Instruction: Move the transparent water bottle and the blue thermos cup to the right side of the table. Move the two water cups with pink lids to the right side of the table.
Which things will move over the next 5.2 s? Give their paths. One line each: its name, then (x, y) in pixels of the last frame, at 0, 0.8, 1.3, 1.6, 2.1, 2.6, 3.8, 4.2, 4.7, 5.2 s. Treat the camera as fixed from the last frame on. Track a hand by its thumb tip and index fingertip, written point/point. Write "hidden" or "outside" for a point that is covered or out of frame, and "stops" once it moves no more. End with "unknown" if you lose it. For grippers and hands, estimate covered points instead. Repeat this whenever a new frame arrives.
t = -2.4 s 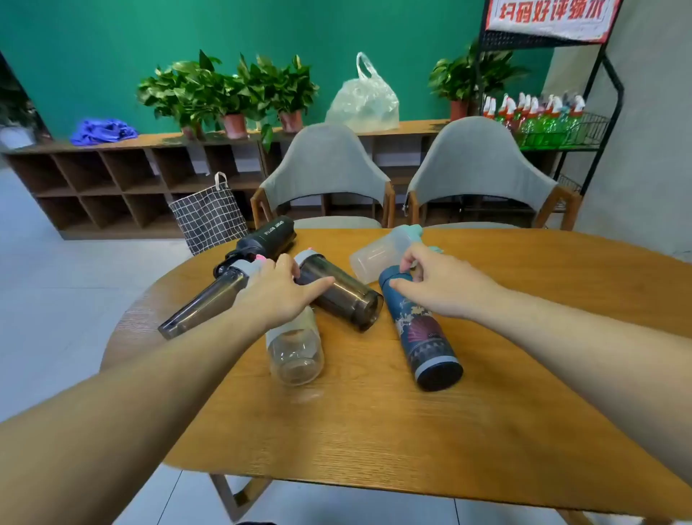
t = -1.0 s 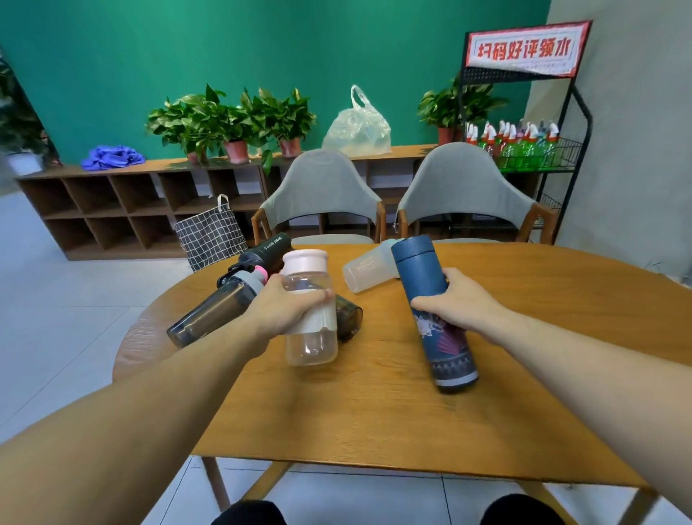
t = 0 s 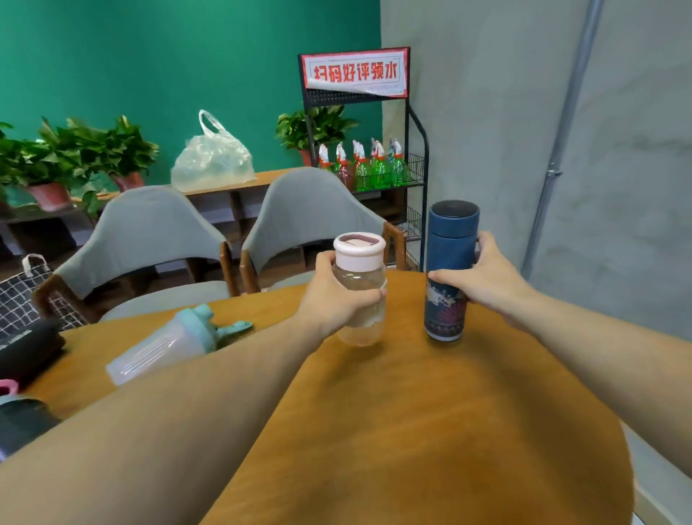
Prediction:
transparent bottle with pale pink cap and white sleeve: (360, 290) (402, 271) (410, 272) stops
blue patterned thermos: (450, 271) (450, 247) stops
smoky shaker cup with gray and pink lid: outside outside outside outside outside outside outside outside (142, 364) (395, 314)
smoky shaker cup with gray and pink lid: (22, 422) (22, 422) (22, 422) (22, 422) (22, 422) (22, 422) (12, 472) outside (250, 361) (493, 302)
left hand: (387, 292)/(346, 253) (423, 273)/(387, 247) (439, 271)/(393, 249) (434, 273)/(379, 252) (299, 311)/(289, 302) outside outside outside (154, 365)/(97, 277) (422, 316)/(378, 255)
right hand: (428, 274)/(457, 238) (439, 249)/(453, 219) (442, 254)/(460, 221) (453, 260)/(481, 236) (361, 309)/(370, 293) (51, 408)/(73, 371) outside outside (227, 376)/(261, 253) (466, 305)/(527, 226)

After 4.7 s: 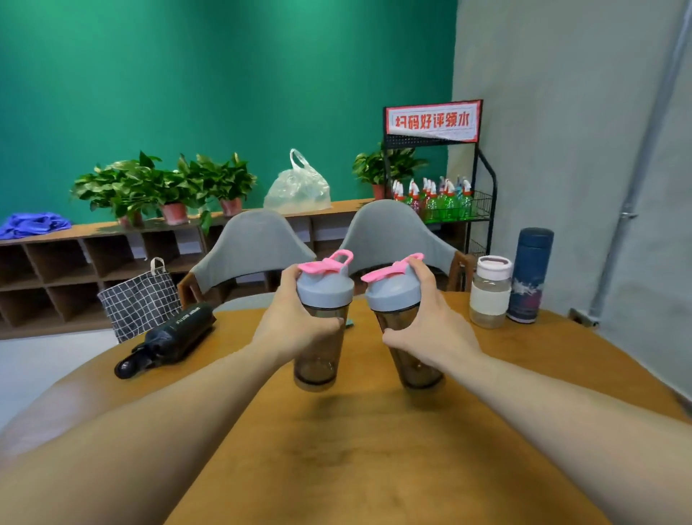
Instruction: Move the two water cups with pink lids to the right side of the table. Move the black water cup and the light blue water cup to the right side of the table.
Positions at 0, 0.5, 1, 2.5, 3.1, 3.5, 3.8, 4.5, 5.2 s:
smoky shaker cup with gray and pink lid: (321, 325) (483, 316) (515, 307) (521, 291) stops
smoky shaker cup with gray and pink lid: (404, 325) (569, 312) (567, 302) (563, 296) stops
black shaker cup: (173, 337) (173, 337) (173, 337) (173, 337) (186, 336) (192, 342) (193, 358) (226, 362) (272, 334)
frosted shaker cup with light blue lid: (301, 327) (301, 327) (301, 327) (301, 327) (297, 334) (297, 332) (294, 337) (294, 354) (338, 337)
left hand: (343, 321)/(309, 265) (513, 317)/(477, 269) (542, 308)/(504, 265) (345, 327)/(339, 319) (184, 324)/(204, 315) (196, 328)/(196, 307) (203, 333)/(203, 315) (190, 380)/(223, 337) (270, 348)/(267, 314)
right hand: (383, 336)/(411, 258) (548, 312)/(602, 255) (552, 301)/(598, 257) (393, 323)/(404, 289) (287, 307)/(330, 300) (270, 317)/(314, 308) (267, 326)/(302, 313) (264, 332)/(294, 314) (310, 331)/(350, 283)

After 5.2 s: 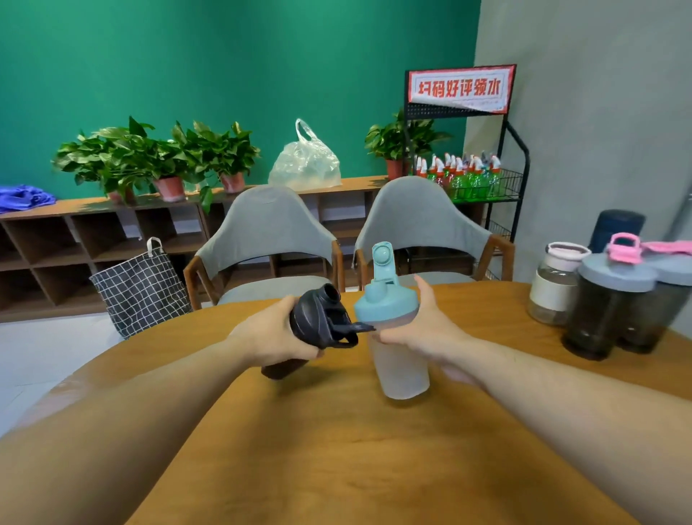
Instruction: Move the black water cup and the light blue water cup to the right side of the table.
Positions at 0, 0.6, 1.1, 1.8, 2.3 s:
black shaker cup: (305, 331) (639, 362) outside outside outside
frosted shaker cup with light blue lid: (396, 339) (689, 368) outside outside outside
left hand: (324, 356)/(310, 312) (574, 365)/(553, 323) outside/(640, 311) outside/(645, 287) outside
right hand: (374, 336)/(413, 275) (631, 363)/(656, 303) outside outside outside

